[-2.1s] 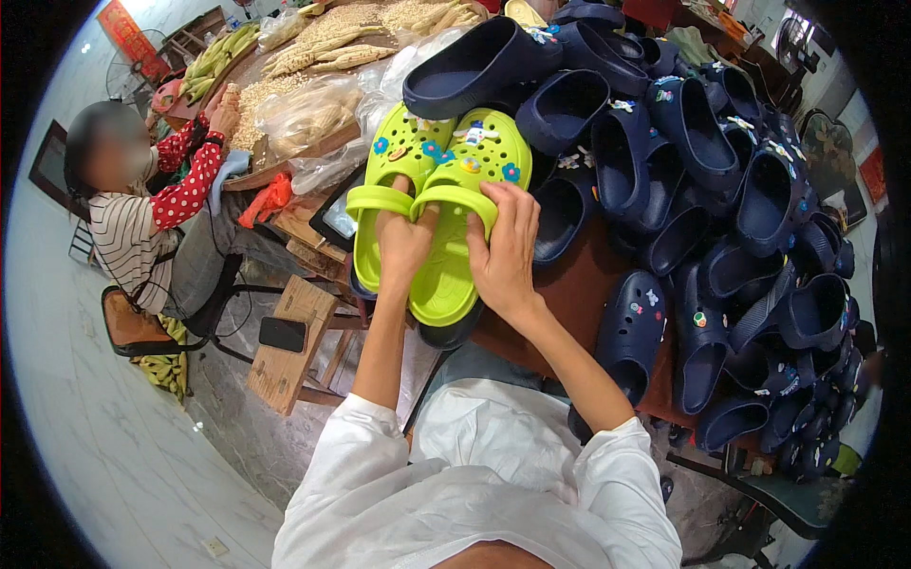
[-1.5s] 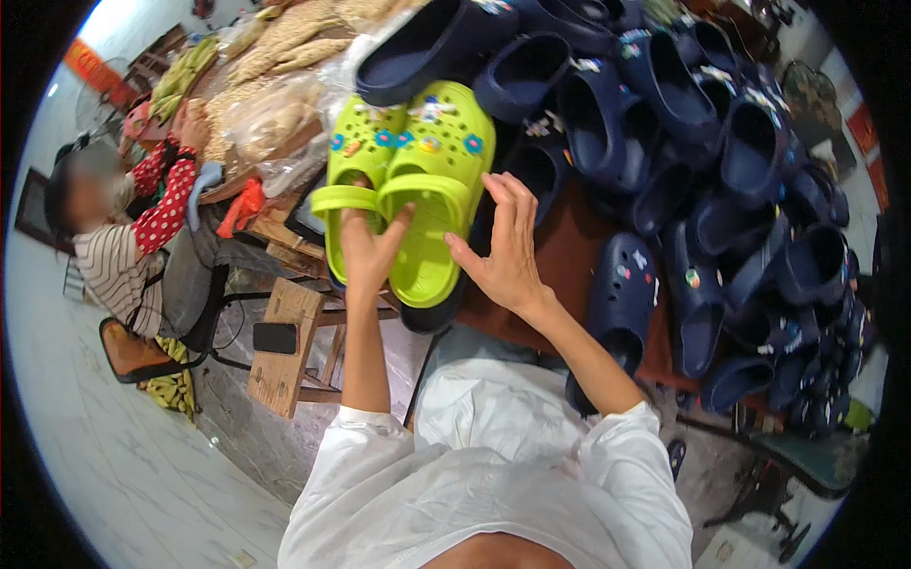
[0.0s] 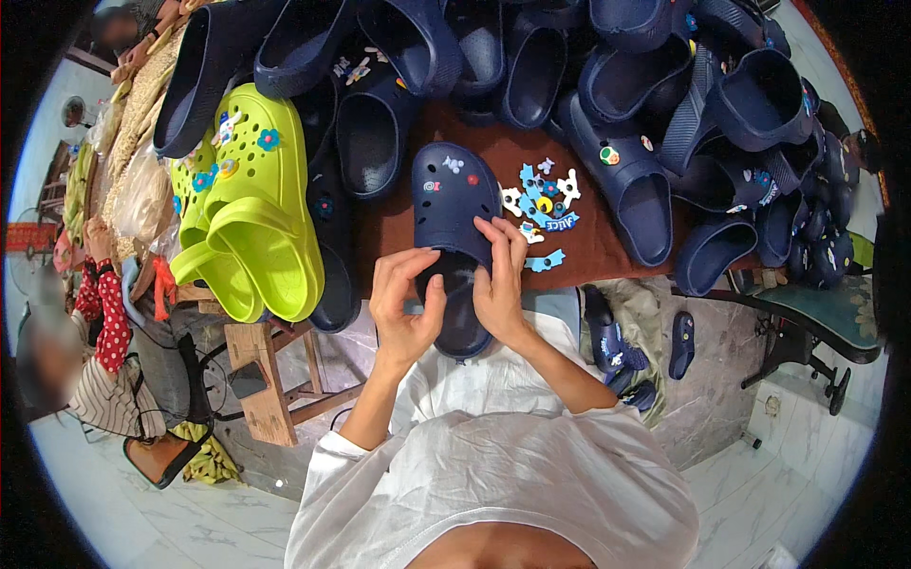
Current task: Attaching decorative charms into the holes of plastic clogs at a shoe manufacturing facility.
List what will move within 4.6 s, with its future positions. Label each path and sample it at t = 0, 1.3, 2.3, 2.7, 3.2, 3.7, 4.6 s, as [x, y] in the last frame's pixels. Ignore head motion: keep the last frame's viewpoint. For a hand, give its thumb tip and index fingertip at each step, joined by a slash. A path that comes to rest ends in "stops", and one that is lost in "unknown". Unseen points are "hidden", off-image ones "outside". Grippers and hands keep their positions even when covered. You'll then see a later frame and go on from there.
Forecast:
white long-eared puppy charm: [531, 232] [511, 200] [487, 243] [488, 246] [484, 245] [483, 251] [490, 252]
left hand: [432, 275]/[431, 256] [461, 243]/[463, 237] [471, 254]/[477, 244] [470, 252]/[476, 250] [491, 260]/[476, 248] [485, 259]/[475, 251] [494, 261]/[480, 251]
right hand: [481, 266]/[481, 222] [517, 222]/[518, 194] [499, 236]/[495, 229] [498, 243]/[500, 243] [494, 249]/[490, 243] [494, 254]/[491, 249] [499, 256]/[500, 244]

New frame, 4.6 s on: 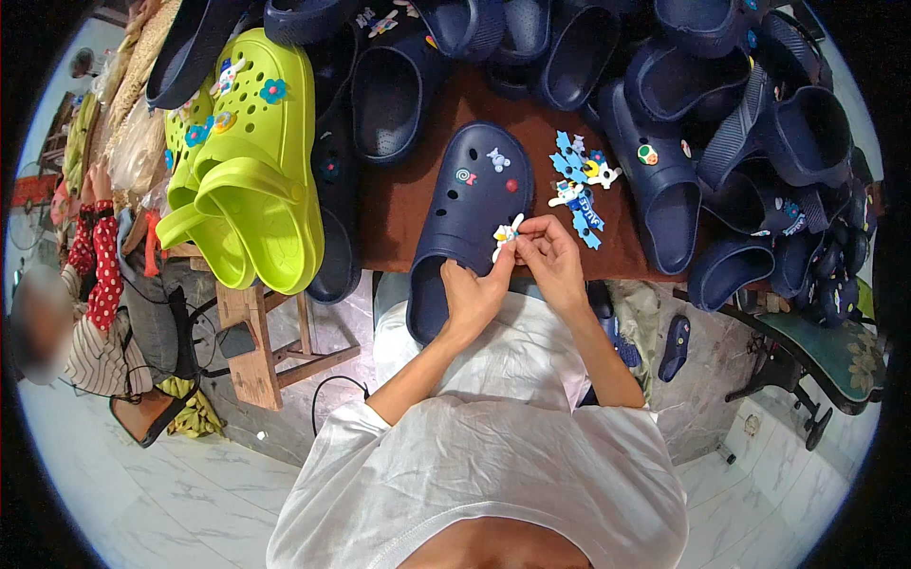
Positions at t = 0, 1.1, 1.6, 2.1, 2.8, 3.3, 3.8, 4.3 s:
swirl lollipop charm: hidden hidden hidden hidden hidden hidden [472, 217] [457, 228]
left hand: [510, 246]/[496, 232] [512, 262]/[503, 257] [506, 258]/[501, 248] [504, 251]/[498, 241] [499, 246]/[492, 235] [437, 219]/[459, 204] [460, 236]/[476, 223] [443, 230]/[466, 228]
right hand: [515, 241]/[518, 227] [515, 243]/[523, 240] [511, 236]/[517, 226] [580, 220]/[587, 208] [593, 204]/[599, 191] [577, 209]/[583, 202] [489, 233]/[483, 220] [479, 246]/[469, 230]

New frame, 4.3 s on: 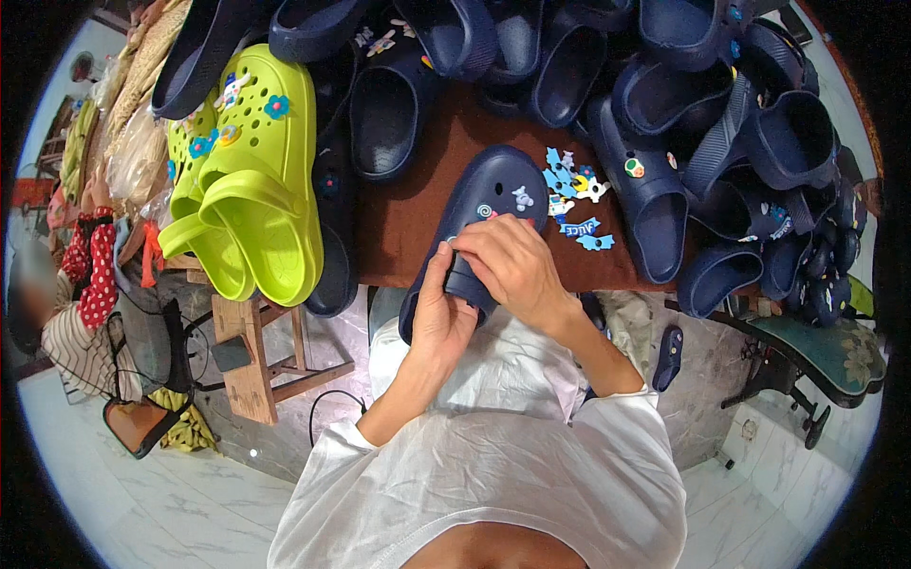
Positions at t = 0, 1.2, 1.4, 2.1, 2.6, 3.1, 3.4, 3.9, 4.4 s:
white long-eared puppy charm: hidden hidden [503, 277] [487, 266] [487, 264] [488, 264] [488, 263] [495, 267] [503, 272]
swirl lollipop charm: [451, 242] [455, 248] [455, 248] [427, 246] [426, 241] [427, 240] [428, 240] [438, 245] [452, 253]
lavender bear charm: hidden hidden hidden hidden hidden hidden [567, 160] [567, 164] [561, 183]
left hand: [438, 244]/[459, 242] [443, 241]/[457, 242] [442, 240]/[455, 241] [415, 242]/[438, 235] [412, 243]/[437, 230] [414, 248]/[437, 231] [413, 244]/[437, 229] [425, 248]/[449, 228] [437, 258]/[461, 235]
right hand: [472, 259]/[463, 244] [498, 294]/[487, 277] [515, 281]/[507, 268] [532, 233]/[540, 206] [558, 236]/[566, 213] [567, 206]/[586, 183] [570, 210]/[575, 193] [563, 177]/[575, 168] [560, 191]/[560, 182]

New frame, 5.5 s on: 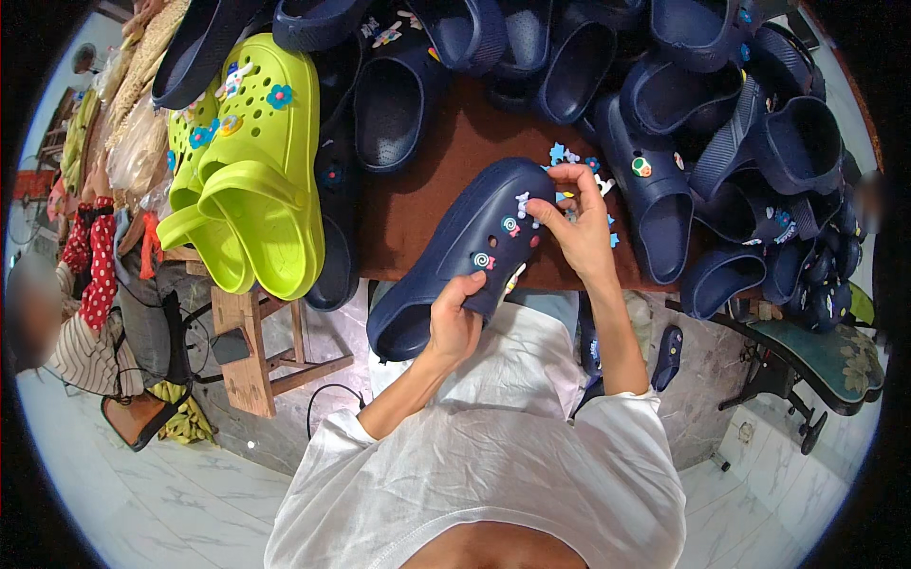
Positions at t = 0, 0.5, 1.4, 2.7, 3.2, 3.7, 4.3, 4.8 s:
navy clog with candy and bear charms: [465, 253] [470, 246] [476, 254] [473, 259] [479, 259] [478, 257] [480, 240] [480, 234]
swirl lollipop charm: [483, 260] [460, 256] [447, 257] [486, 262] [478, 266] [471, 261] [452, 240] [448, 235]
lavender bear charm: [524, 205] [507, 199] [490, 206] [531, 211] [524, 211] [518, 209] [493, 188] [485, 184]
lavender bear charm: hidden [578, 157] [572, 155] [492, 243] [489, 244] [484, 243] [465, 225] [461, 220]
left hand: [473, 273]/[494, 251] [450, 265]/[471, 240] [423, 253]/[454, 242] [458, 261]/[486, 251] [453, 263]/[482, 250] [445, 257]/[473, 248] [461, 237]/[475, 229] [438, 228]/[462, 224]
right hand: [526, 206]/[545, 176] [508, 208]/[517, 178] [578, 162]/[579, 148] [503, 260]/[503, 239] [503, 275]/[497, 239] [501, 262]/[501, 242] [546, 259]/[550, 244] [506, 284]/[516, 258]

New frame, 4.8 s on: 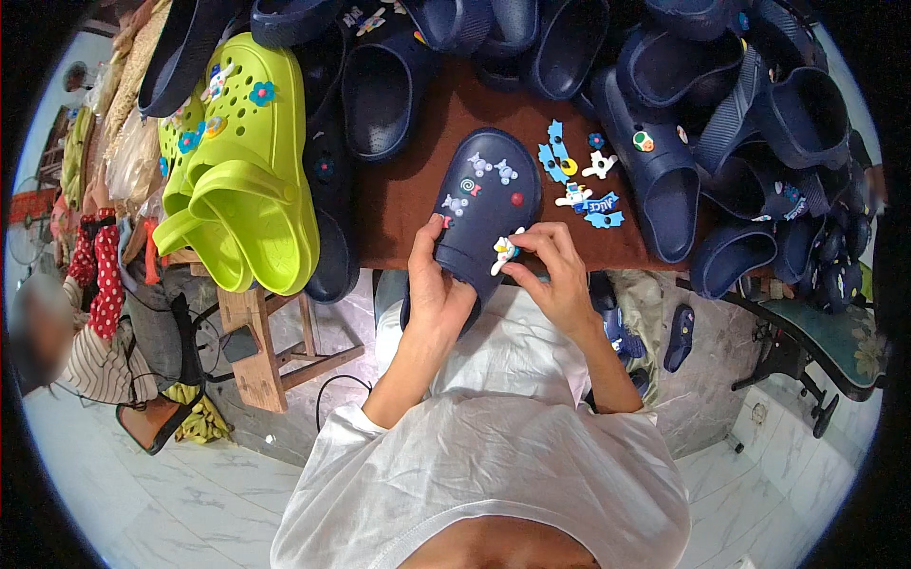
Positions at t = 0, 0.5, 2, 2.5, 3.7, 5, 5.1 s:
navy clog with candy and bear charms: [477, 218] [473, 218] [453, 222] [453, 224] [444, 163] outside outside
white long-eared puppy charm: [505, 249] [504, 253] [505, 232] [508, 221] [501, 170] hidden hidden
lavender bear charm: [478, 165] [478, 167] [475, 153] [475, 147] [432, 78] hidden hidden
lavender bear charm: [454, 205] [453, 209] [457, 191] [458, 181] [416, 131] hidden hidden
left hand: [432, 214]/[458, 208] [440, 217]/[458, 210] [478, 234]/[482, 215] [505, 261]/[494, 233] [500, 221]/[498, 205] [395, 19]/[407, 11] outside
right hand: [507, 268]/[516, 240] [509, 267]/[514, 243] [513, 247]/[514, 223] [530, 222]/[527, 198] [509, 260]/[525, 217] [490, 75]/[490, 45] [496, 146]/[491, 122]

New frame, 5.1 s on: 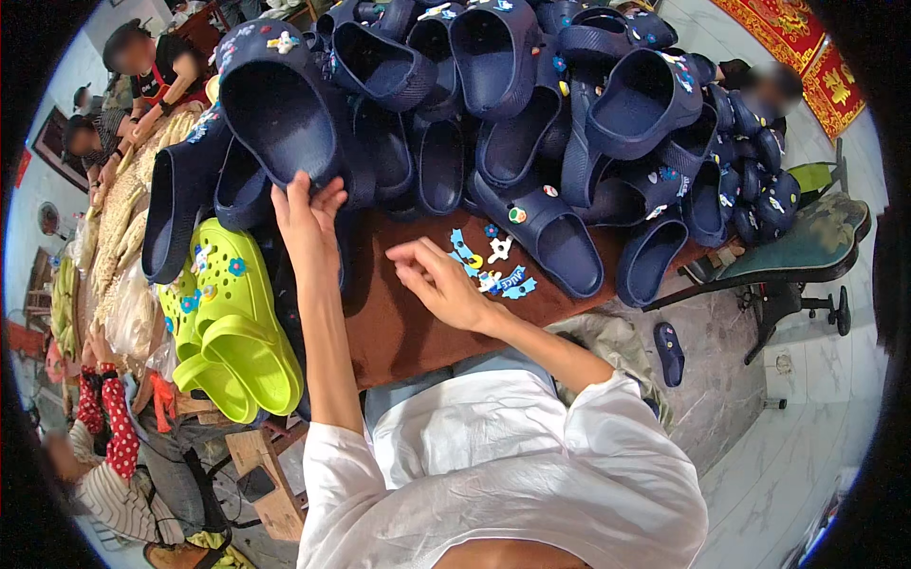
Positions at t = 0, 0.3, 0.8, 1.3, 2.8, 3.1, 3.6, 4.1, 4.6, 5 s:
navy clog with candy and bear charms: [285, 105] [293, 85] [297, 77] [303, 83] [303, 83] hidden hidden hidden hidden hidden
navy clog with baseball and puppy charms: [539, 232] [539, 232] [539, 232] [542, 230] [439, 324] [434, 325] [423, 327] [425, 333] [431, 331] [432, 329]
blue flower charm: hidden hidden hidden hidden [512, 223] [512, 223] [512, 223] [514, 228] [516, 232] [459, 280]
left hand: [299, 174]/[300, 167] [299, 126]/[295, 127] [305, 121]/[297, 138] [377, 168]/[350, 156] [383, 304]/[374, 285] [395, 319]/[385, 296] [454, 366]/[443, 346] [419, 329]/[419, 320] [421, 318]/[421, 309] [421, 310]/[425, 301]
right hand: [402, 269]/[395, 253] [458, 303]/[451, 289] [545, 276]/[554, 251] [540, 264]/[544, 248] [442, 378]/[436, 353] [458, 362]/[452, 348] [467, 344]/[467, 324] [523, 234]/[521, 219] [523, 229]/[525, 223] [471, 270]/[464, 268]

